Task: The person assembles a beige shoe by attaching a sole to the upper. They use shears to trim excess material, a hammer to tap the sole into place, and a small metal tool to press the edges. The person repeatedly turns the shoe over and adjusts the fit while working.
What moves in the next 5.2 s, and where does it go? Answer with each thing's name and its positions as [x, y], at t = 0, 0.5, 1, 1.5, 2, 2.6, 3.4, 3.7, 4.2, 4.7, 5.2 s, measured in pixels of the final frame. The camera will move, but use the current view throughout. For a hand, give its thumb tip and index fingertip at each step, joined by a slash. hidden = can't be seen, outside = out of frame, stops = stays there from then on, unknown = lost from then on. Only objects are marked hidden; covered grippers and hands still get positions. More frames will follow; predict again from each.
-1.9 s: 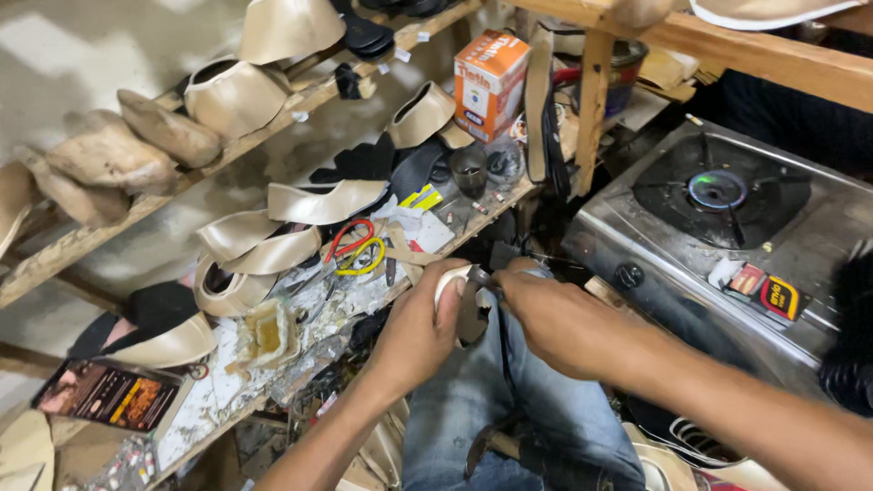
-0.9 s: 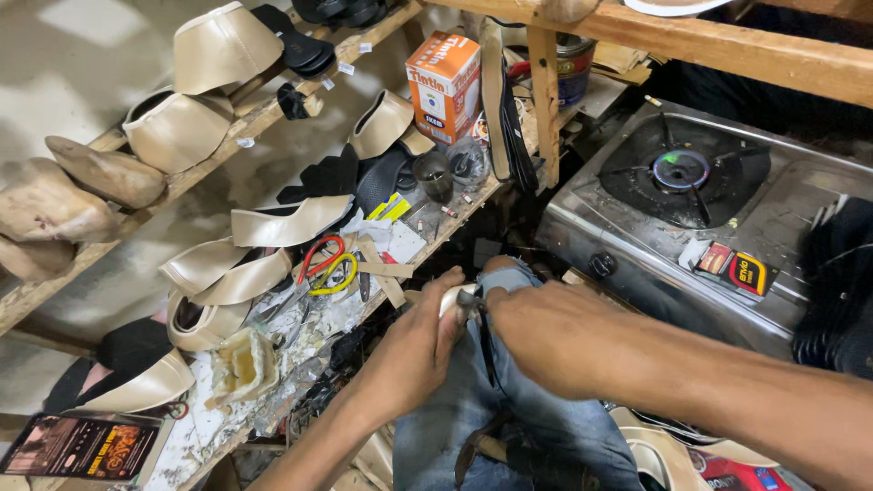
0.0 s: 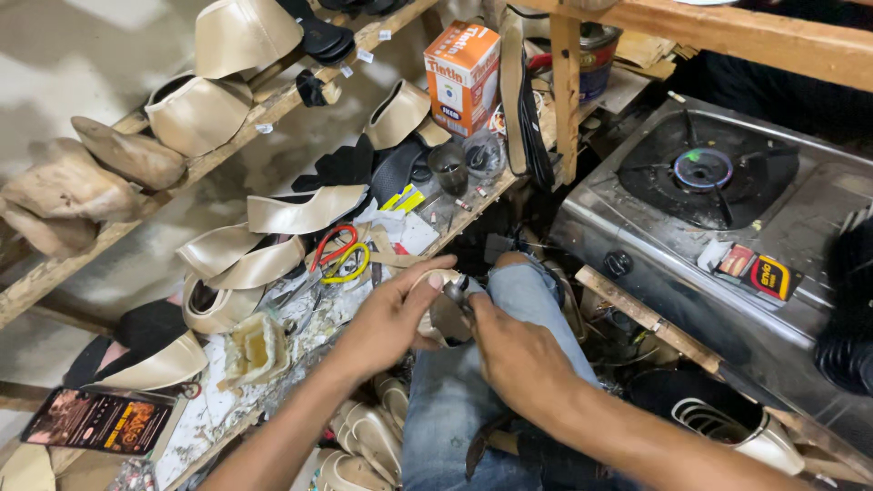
beige shoe with tan insole: [443, 308] [442, 309] [433, 316] [424, 326] [459, 310] [457, 317] [450, 328] [439, 313] [494, 294] [491, 311] [498, 314]
metal pincer pliers: [460, 296] [456, 292] [448, 309] [431, 333] [451, 351] [453, 368] [396, 214] [424, 220] stops
cobbler's hammer: [505, 441] [505, 441] [505, 441] [505, 441] [505, 441] [505, 441] [505, 441] [518, 432] [535, 421] [542, 297] [520, 296]
left hand: [437, 280]/[452, 263] [435, 293]/[441, 262] [427, 302]/[437, 273] [409, 323]/[420, 298] [419, 343]/[422, 329] [424, 360]/[427, 334] [443, 350]/[434, 328] [432, 296]/[387, 268] [493, 224]/[492, 220] [463, 234]/[471, 246] [475, 242]/[476, 249]
right hand: [478, 332]/[475, 300] [478, 334]/[474, 309] [479, 348]/[474, 320] [461, 365]/[449, 329] [474, 371]/[466, 358] [451, 381]/[445, 375] [387, 229]/[389, 196] [483, 310]/[485, 305] [557, 421]/[554, 419] [543, 332]/[545, 349] [550, 314]/[539, 316]

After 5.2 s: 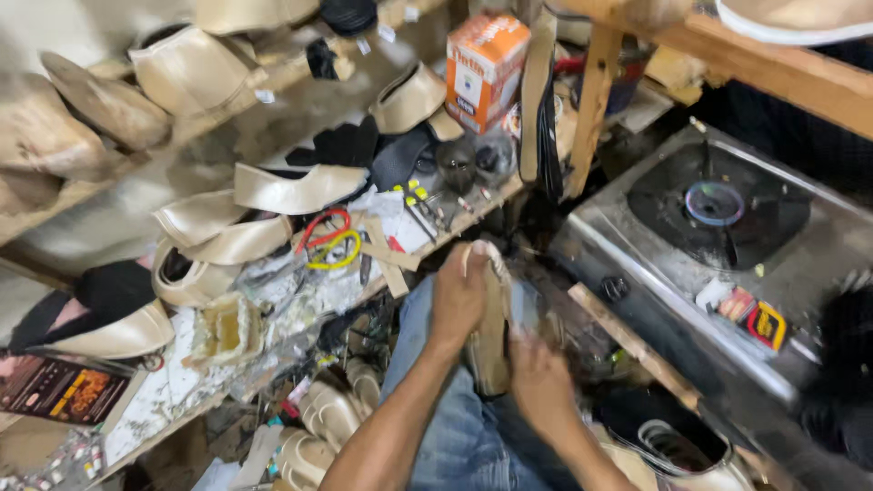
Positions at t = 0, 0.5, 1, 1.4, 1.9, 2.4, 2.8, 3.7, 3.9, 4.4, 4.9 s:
beige shoe with tan insole: [490, 325] [491, 335] [495, 340] [495, 348] [446, 315] [507, 336] [454, 259] [445, 266] [442, 267] [490, 292] [482, 277]
cobbler's hammer: [527, 322] [552, 297] [574, 307] [556, 388] [446, 431] stops
left hand: [476, 247]/[475, 253] [464, 256]/[474, 275] [473, 244]/[520, 263] [455, 249]/[527, 267] [370, 234]/[405, 229] [498, 369]/[475, 285] [470, 293]/[426, 223] [470, 310]/[422, 234] [462, 298]/[420, 234] [502, 314]/[475, 244] [491, 310]/[469, 233]
right hand: [547, 336]/[534, 335] [560, 328]/[553, 344] [585, 343]/[583, 340] [530, 412]/[537, 382] [503, 430]/[508, 385] [518, 370]/[503, 300] [452, 272]/[478, 218] [468, 265]/[475, 280] [447, 273]/[476, 231] [490, 309]/[468, 242] [496, 297]/[481, 250]

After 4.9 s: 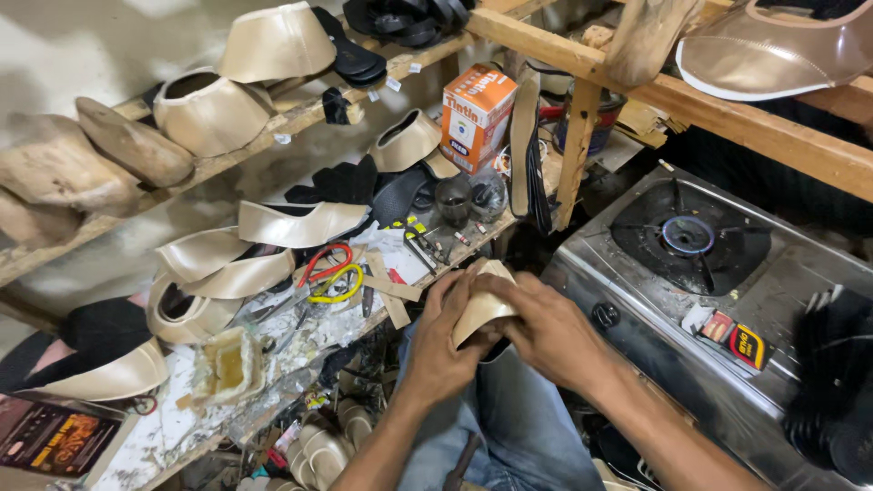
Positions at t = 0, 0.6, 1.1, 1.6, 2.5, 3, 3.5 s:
beige shoe with tan insole: [484, 307] [456, 297] [459, 298] [421, 312] [650, 300] [645, 279] hidden
left hand: [493, 339]/[471, 265] [477, 312]/[442, 260] [472, 310]/[436, 253] [411, 282]/[388, 245] [481, 311]/[489, 306] outside/[601, 411] [430, 367]/[416, 323]
right hand: [499, 325]/[483, 281] [477, 292]/[472, 258] [480, 285]/[478, 257] [445, 305]/[443, 272] [640, 318]/[623, 320] [634, 346]/[696, 282] [526, 390]/[518, 381]

